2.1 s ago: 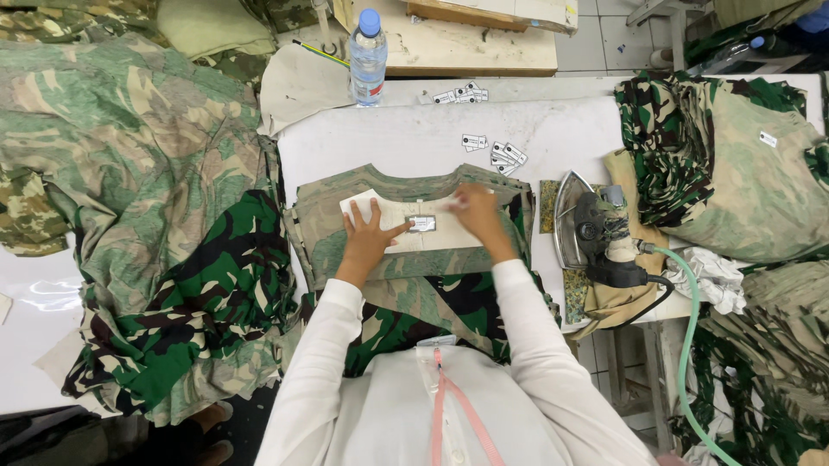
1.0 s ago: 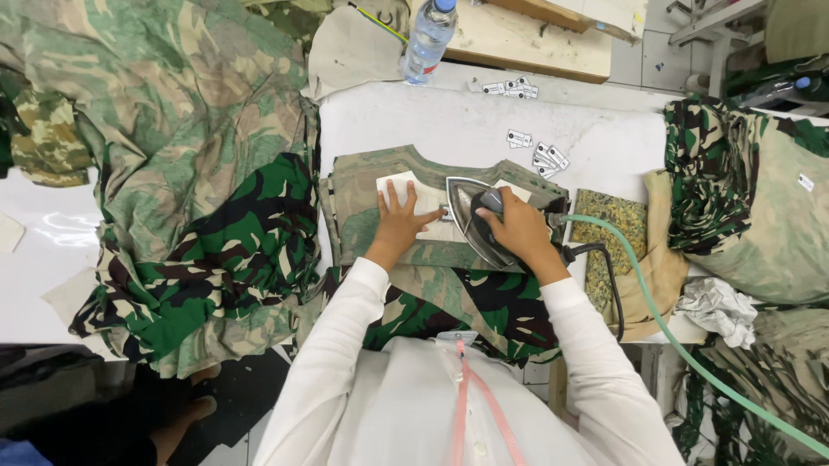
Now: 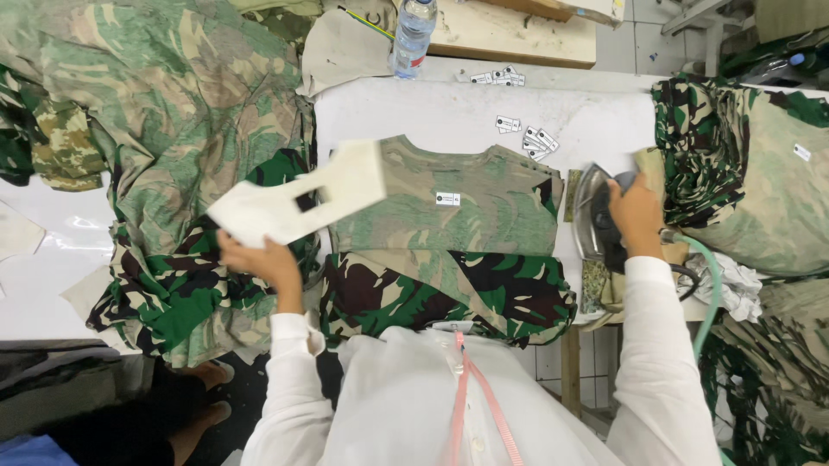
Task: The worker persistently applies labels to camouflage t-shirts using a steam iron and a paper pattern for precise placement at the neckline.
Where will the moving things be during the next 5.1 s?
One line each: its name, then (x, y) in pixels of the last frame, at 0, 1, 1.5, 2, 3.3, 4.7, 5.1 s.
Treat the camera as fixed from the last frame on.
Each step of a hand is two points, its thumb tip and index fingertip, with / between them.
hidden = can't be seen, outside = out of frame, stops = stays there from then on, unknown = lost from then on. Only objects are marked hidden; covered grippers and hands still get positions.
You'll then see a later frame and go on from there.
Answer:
steam iron: (609, 217) (629, 221) stops
white paper neckline template: (304, 201) (259, 195) (259, 195) (259, 195) (248, 192) (445, 198) (441, 201)
camouflage t-shirt panel: (447, 290) (459, 294) (450, 203) (449, 198) (447, 216) stops
left hand: (271, 235)/(230, 228) (381, 283)/(395, 279) (383, 164)/(368, 166) (417, 156)/(416, 138) (214, 241)/(188, 249) (428, 197)/(421, 171) (432, 202)/(416, 176)
right hand: (616, 180)/(639, 180) (524, 324)/(531, 309) (537, 181)/(534, 171) (501, 167)/(501, 152) (508, 171)/(525, 153) (489, 187)/(500, 165) (487, 189)/(498, 168)

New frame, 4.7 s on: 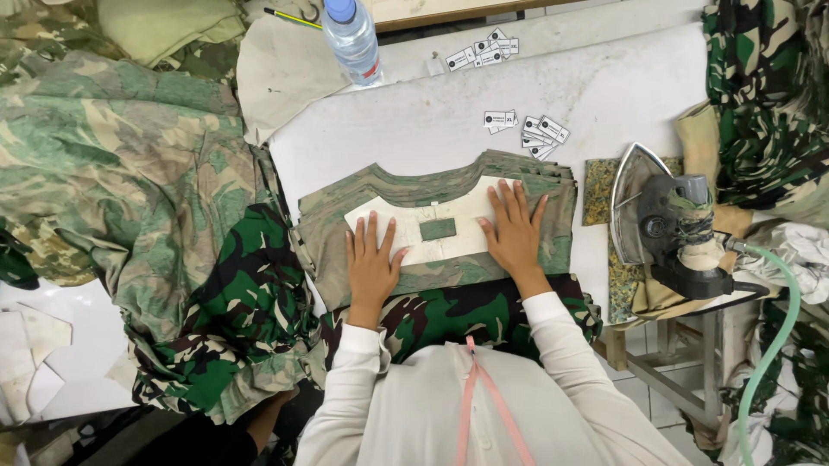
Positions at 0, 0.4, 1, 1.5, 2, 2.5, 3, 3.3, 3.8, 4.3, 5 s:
white paper neckline template: (434, 229) (430, 231) (433, 232) (433, 232) (433, 230) (434, 230) (433, 219) (426, 213) stops
small white label: (500, 118) (500, 118) (500, 118) (500, 118) (500, 118) (500, 118) (500, 118) (502, 112) (499, 116) (427, 239) (428, 230)
left hand: (408, 250)/(395, 220) (414, 253)/(392, 225) (408, 251)/(393, 226) (414, 256)/(398, 224) (418, 262)/(402, 224) (417, 261)/(402, 223) (416, 257)/(402, 221) (414, 255)/(402, 218) (414, 255)/(400, 220) (406, 255)/(395, 219) (406, 257)/(418, 233)
right hand: (478, 221)/(488, 191) (476, 224)/(486, 194) (481, 218)/(489, 197) (484, 216)/(490, 198) (485, 217)/(491, 196) (485, 217)/(491, 195) (489, 201)/(495, 184) (501, 124)/(508, 104) (503, 123)/(505, 111) (432, 235)/(431, 227) (432, 231)/(447, 214)

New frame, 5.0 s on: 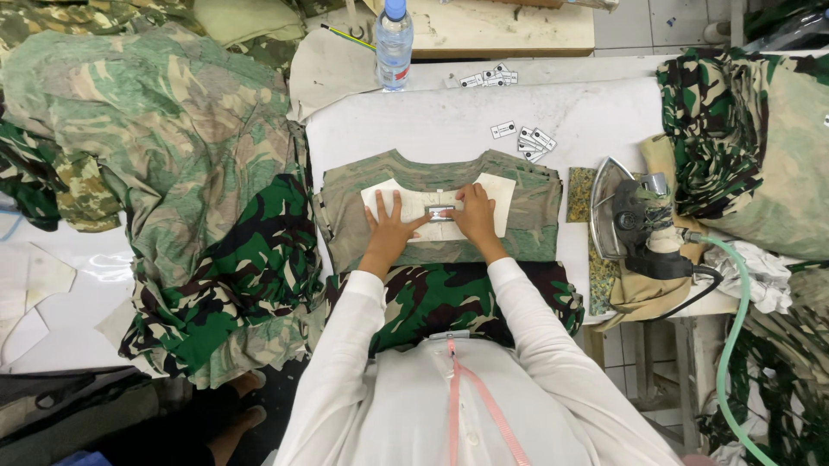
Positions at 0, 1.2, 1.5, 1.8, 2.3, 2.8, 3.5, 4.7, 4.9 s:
steam iron: (635, 223) (476, 223) (469, 225) (452, 208) (596, 222) (632, 213) stops
white paper neckline template: (437, 212) (437, 212) (437, 212) (414, 208) (331, 227) (246, 246) stops
camouflage t-shirt panel: (443, 300) (443, 300) (443, 300) (443, 300) (443, 300) (451, 299) (455, 302) (439, 206) (442, 201)
left hand: (418, 235)/(431, 214) (419, 239)/(432, 219) (420, 237)/(424, 208) (385, 222)/(360, 210) (293, 265)/(247, 260) (418, 343)/(423, 335) (389, 330)/(398, 324) (373, 209)/(360, 184) (371, 212)/(357, 187)
right hand: (444, 215)/(459, 200) (479, 223)/(480, 196) (460, 215)/(472, 199) (439, 194)/(453, 179) (595, 192)/(620, 184) (511, 334)/(512, 324) (543, 304)/(538, 287) (407, 177)/(407, 166) (391, 172)/(393, 174)

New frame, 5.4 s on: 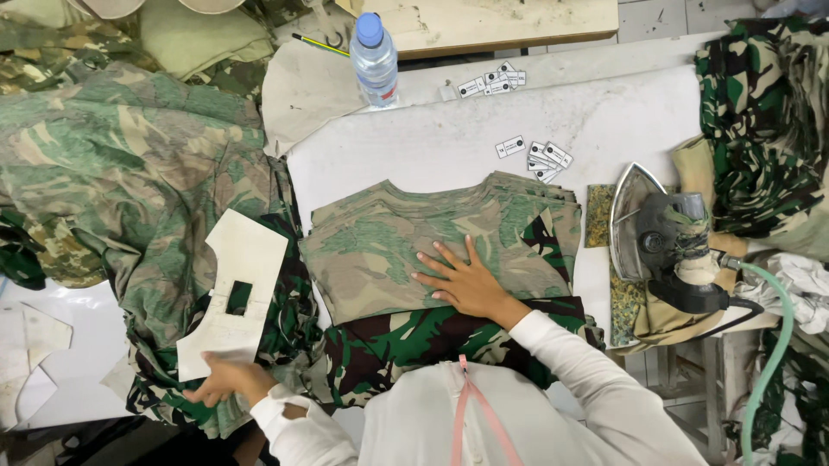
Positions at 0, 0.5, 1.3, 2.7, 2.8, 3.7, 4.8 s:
white paper neckline template: (236, 296) (297, 268) (449, 244) (445, 243) (444, 242) (444, 246) (433, 255)
small white label: (509, 146) (509, 146) (509, 146) (509, 146) (509, 146) (509, 146) (496, 179)
left hand: (202, 357)/(181, 390) (274, 346)/(256, 348) (420, 257)/(416, 229) (410, 253)/(412, 229) (410, 253)/(411, 229) (415, 258)/(411, 233) (431, 267)/(411, 234)
right hand: (430, 294)/(412, 269) (483, 228)/(494, 200) (495, 232)/(497, 207) (495, 232)/(492, 216) (494, 232)/(492, 215) (496, 236)/(493, 220) (488, 187)/(483, 178)

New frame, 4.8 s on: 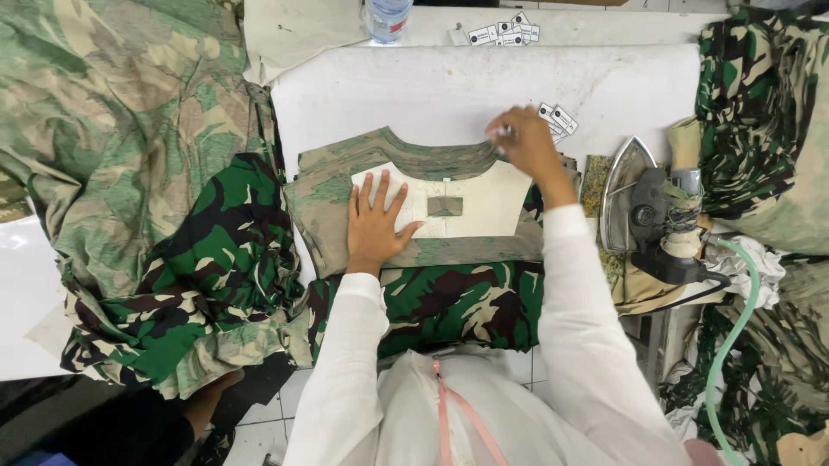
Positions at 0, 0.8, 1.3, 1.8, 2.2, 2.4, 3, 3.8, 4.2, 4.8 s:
steam iron: (650, 211) (650, 211) (643, 208) (524, 207) (463, 211) (450, 189) (610, 216) (649, 224) stops
white paper neckline template: (443, 205) (443, 205) (443, 205) (443, 205) (443, 205) (406, 213) (294, 211) (213, 201) stops
camouflage t-shirt panel: (443, 306) (443, 306) (443, 306) (443, 306) (443, 306) (443, 306) (443, 306) (438, 300) (443, 302) (467, 272)
small white label: (501, 132) (439, 206) stops
left hand: (424, 222)/(406, 185) (416, 225)/(428, 203) (417, 224)/(426, 200) (419, 226)/(430, 204) (415, 222)/(413, 197) (381, 204)/(356, 184) (248, 262)/(191, 259) (411, 352)/(400, 334) (436, 338)/(434, 326) (379, 293)/(376, 262)
right hand: (491, 141)/(488, 130) (443, 208)/(459, 196) (632, 199)/(686, 180) (549, 233)/(568, 211) (458, 204)/(476, 181) (442, 174)/(464, 157) (625, 188)/(654, 181) (526, 332)/(530, 332) (519, 325)/(537, 310) (596, 244)/(579, 237)

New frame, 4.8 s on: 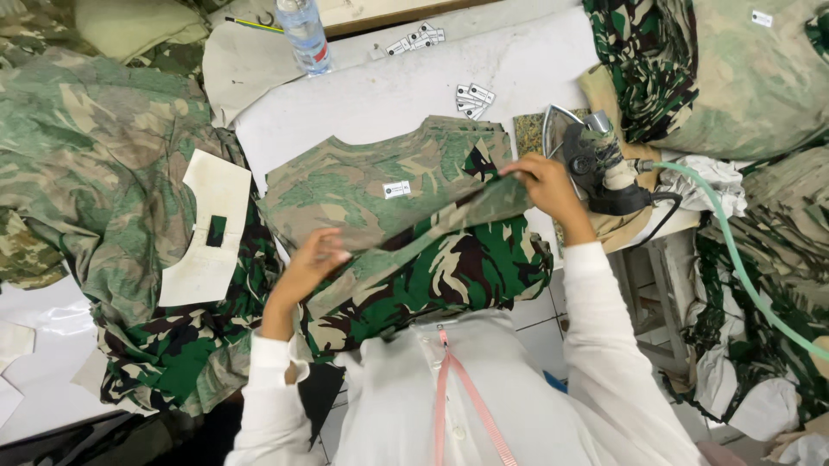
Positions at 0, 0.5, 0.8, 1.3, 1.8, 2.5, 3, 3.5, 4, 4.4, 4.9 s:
white paper neckline template: (210, 230) (210, 230) (210, 230) (210, 230) (210, 230) (212, 242) (199, 233) (391, 200) (393, 188) stops
camouflage t-shirt panel: (427, 236) (425, 258) (390, 193) stops
left hand: (346, 260)/(340, 237) (353, 280)/(354, 268) (314, 194)/(302, 180) (328, 180)/(318, 147) (279, 236)/(255, 221) (192, 292)/(184, 313) (181, 279)/(174, 297) (333, 202)/(310, 199) (363, 194)/(353, 168) stops
right hand: (523, 178)/(504, 175) (510, 215)/(507, 215) (471, 139)/(467, 128) (435, 145)/(431, 134) (408, 190)/(394, 173) (383, 248)/(367, 244) (385, 248)/(371, 242) (466, 159)/(476, 138) (435, 168)/(435, 150) (438, 168)/(425, 151) (427, 169)/(429, 150)

